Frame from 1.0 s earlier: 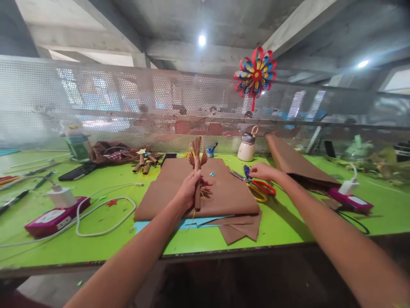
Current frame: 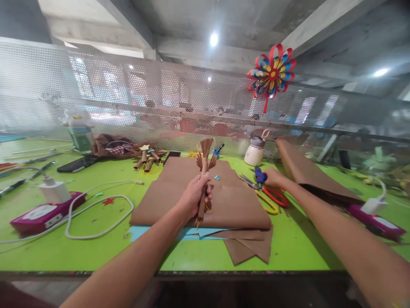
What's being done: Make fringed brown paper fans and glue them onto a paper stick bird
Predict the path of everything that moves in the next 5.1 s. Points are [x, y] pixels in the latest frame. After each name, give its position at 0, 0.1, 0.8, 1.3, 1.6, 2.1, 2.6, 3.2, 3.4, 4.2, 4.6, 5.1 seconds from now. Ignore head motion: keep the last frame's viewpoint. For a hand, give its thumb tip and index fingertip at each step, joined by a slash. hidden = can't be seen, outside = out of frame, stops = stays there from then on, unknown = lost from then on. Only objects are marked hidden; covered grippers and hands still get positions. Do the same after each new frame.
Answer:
brown paper stick bird: [204, 174] [205, 174] [206, 173] [202, 169] [202, 171] [201, 168] [212, 166] stops
blue hot glue gun: [259, 176] [266, 172] [239, 173] [248, 171] [244, 173] stops
left hand: [209, 175]/[209, 181] [209, 175]/[209, 181] [208, 176]/[211, 179] [213, 177]/[206, 179] [202, 170]/[208, 179] [203, 170]/[203, 178] [216, 176]/[214, 182] stops
right hand: [262, 179]/[264, 178] [267, 176]/[268, 174] [241, 176]/[231, 175] [250, 171]/[241, 175] [248, 172]/[239, 177] [248, 173]/[238, 176] [246, 174]/[237, 177] [246, 174]/[239, 181] [246, 174]/[240, 181] [246, 174]/[242, 183] [244, 175]/[240, 183] [244, 175]/[239, 182]

